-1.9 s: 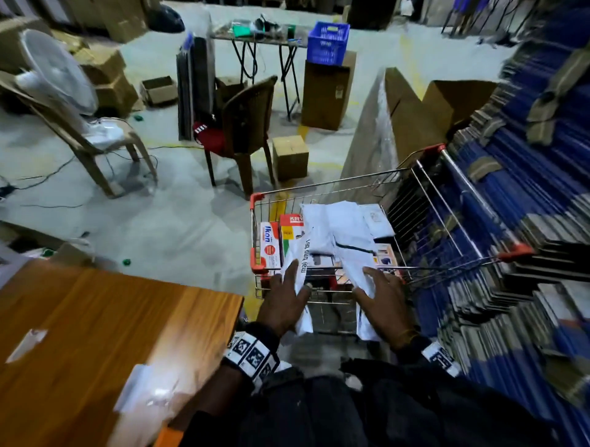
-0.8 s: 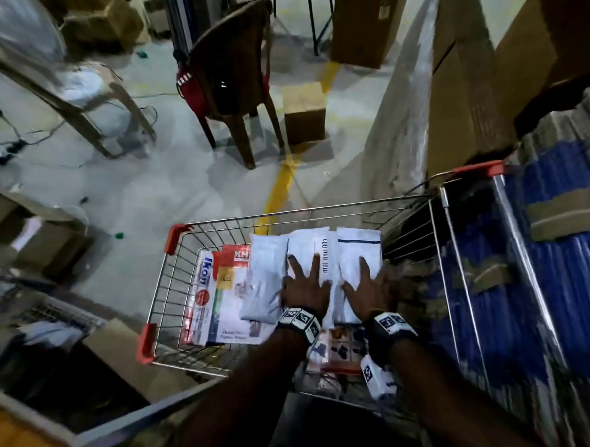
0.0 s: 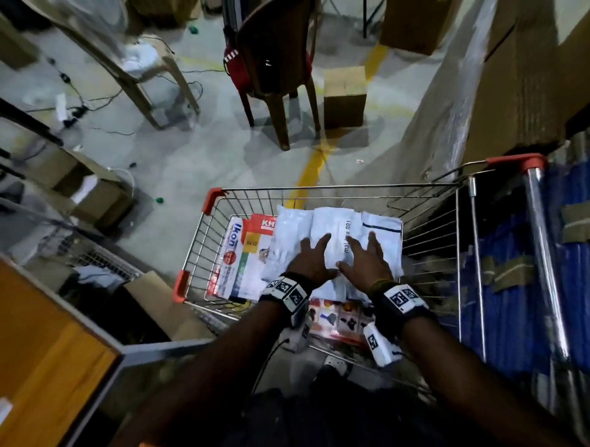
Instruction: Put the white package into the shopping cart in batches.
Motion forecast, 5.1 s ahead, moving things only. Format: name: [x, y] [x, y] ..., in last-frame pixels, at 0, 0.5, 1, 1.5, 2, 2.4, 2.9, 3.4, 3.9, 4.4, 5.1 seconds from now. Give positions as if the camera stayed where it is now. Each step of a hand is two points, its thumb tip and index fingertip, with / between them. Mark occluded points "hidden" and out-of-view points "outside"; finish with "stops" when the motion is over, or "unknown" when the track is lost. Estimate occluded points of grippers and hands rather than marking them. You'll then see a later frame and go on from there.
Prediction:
left hand: [337, 271]/[327, 233] [202, 380]/[185, 348] outside outside outside outside outside outside outside outside outside
right hand: [338, 263]/[349, 235] [226, 344]/[229, 306] outside outside outside outside outside outside outside outside outside

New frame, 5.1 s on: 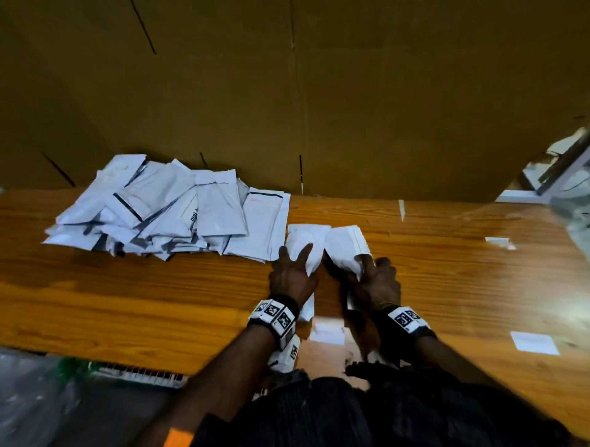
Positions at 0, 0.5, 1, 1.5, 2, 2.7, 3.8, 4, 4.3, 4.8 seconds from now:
plain white package: [352, 260] [416, 294] [531, 430] outside outside outside outside outside stops
plain white package: [303, 263] [363, 283] [448, 373] outside outside outside outside stops
left hand: [316, 273]/[309, 243] [377, 304]/[373, 265] [467, 415]/[472, 365] outside outside outside outside outside outside outside
right hand: [347, 274]/[359, 260] [415, 310]/[430, 294] outside/[552, 438] outside outside outside outside outside outside outside

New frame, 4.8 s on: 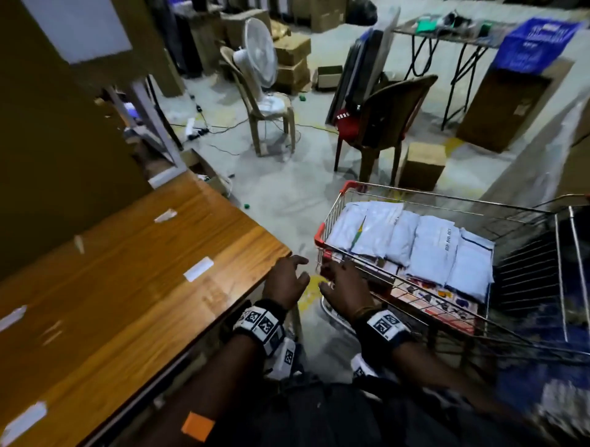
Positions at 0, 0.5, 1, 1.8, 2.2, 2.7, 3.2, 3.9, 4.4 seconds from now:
white package with black stripe: outside outside outside outside outside outside outside outside [26, 375]
left hand: [306, 276]/[308, 263] [164, 323]/[166, 306] outside outside outside outside outside outside outside
right hand: [318, 286]/[321, 271] [193, 317]/[198, 294] outside outside outside outside outside outside outside/[8, 374]

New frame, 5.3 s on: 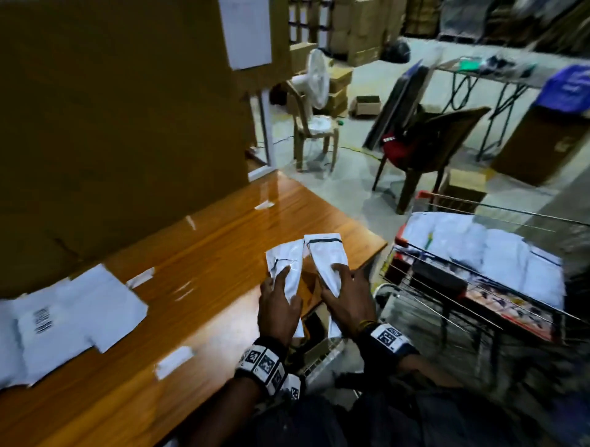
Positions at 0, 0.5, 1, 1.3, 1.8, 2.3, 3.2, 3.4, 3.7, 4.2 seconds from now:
white package with thin seam: [287, 279] [408, 267] [489, 264] [510, 250] [504, 245] [498, 252] stops
white package with black stripe: [331, 277] [459, 278] [541, 286] [562, 277] [544, 263] [536, 270] stops
left hand: [294, 298]/[287, 269] [422, 283]/[416, 256] [499, 277]/[494, 255] [515, 261]/[515, 241] [513, 248]/[511, 234] [510, 268]/[514, 239] [514, 264]/[508, 247] [499, 271]/[497, 257] [458, 279]/[451, 269] [358, 277]/[350, 274]
right hand: [320, 286]/[333, 265] [448, 286]/[461, 268] [528, 293]/[545, 281] [550, 278]/[567, 270] [539, 261]/[552, 256] [513, 270]/[527, 255] [530, 259]/[531, 251] [523, 270]/[522, 261] [478, 275]/[477, 267] [366, 274]/[366, 265]

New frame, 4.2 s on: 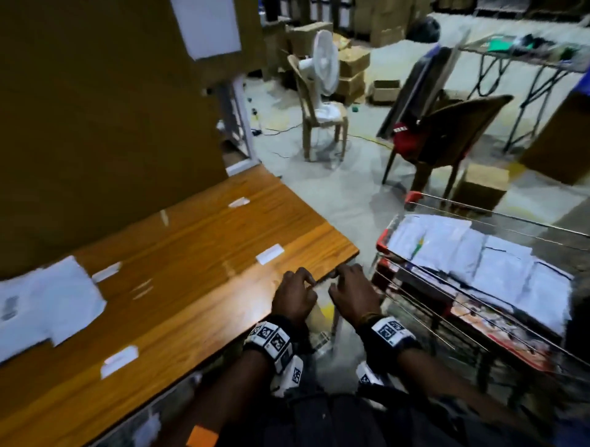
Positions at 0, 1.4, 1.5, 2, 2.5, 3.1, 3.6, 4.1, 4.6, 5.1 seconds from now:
white mail bag with barcode: [17, 315] outside outside outside outside [4, 364] [27, 358] [121, 315] [274, 296] [403, 303]
plain white package: [70, 297] outside outside [31, 331] [65, 324] [68, 327] [79, 328] [158, 305] [320, 302] [471, 339]
left hand: [318, 291]/[313, 285] [39, 358]/[32, 339] [41, 361]/[38, 345] [65, 344]/[40, 326] [67, 351]/[52, 331] [65, 360]/[54, 333] [77, 355]/[67, 329] [145, 329]/[143, 302] [285, 315]/[287, 285] [411, 325]/[412, 293]
right hand: [330, 287]/[332, 277] [57, 357]/[61, 326] [58, 356]/[69, 330] [61, 342]/[73, 307] [79, 344]/[98, 312] [87, 345]/[101, 322] [105, 346]/[117, 331] [163, 308]/[181, 291] [315, 306]/[329, 292] [455, 336]/[470, 329]

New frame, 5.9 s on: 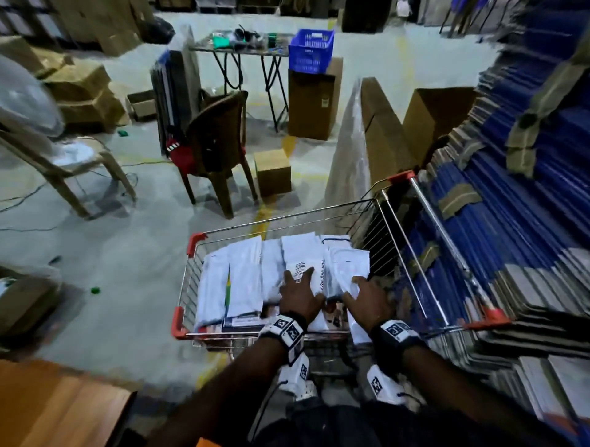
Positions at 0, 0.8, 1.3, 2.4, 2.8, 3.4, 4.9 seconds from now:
white mail bag with barcode: [305, 275] [306, 262] [307, 264] [307, 264] hidden hidden hidden
plain white package: [353, 286] [340, 260] [342, 259] [342, 259] hidden hidden hidden
left hand: [322, 294]/[310, 267] [325, 281]/[316, 255] [326, 281]/[314, 261] outside outside unknown
right hand: [341, 293]/[352, 279] [338, 285]/[340, 263] [338, 280]/[336, 270] outside outside unknown

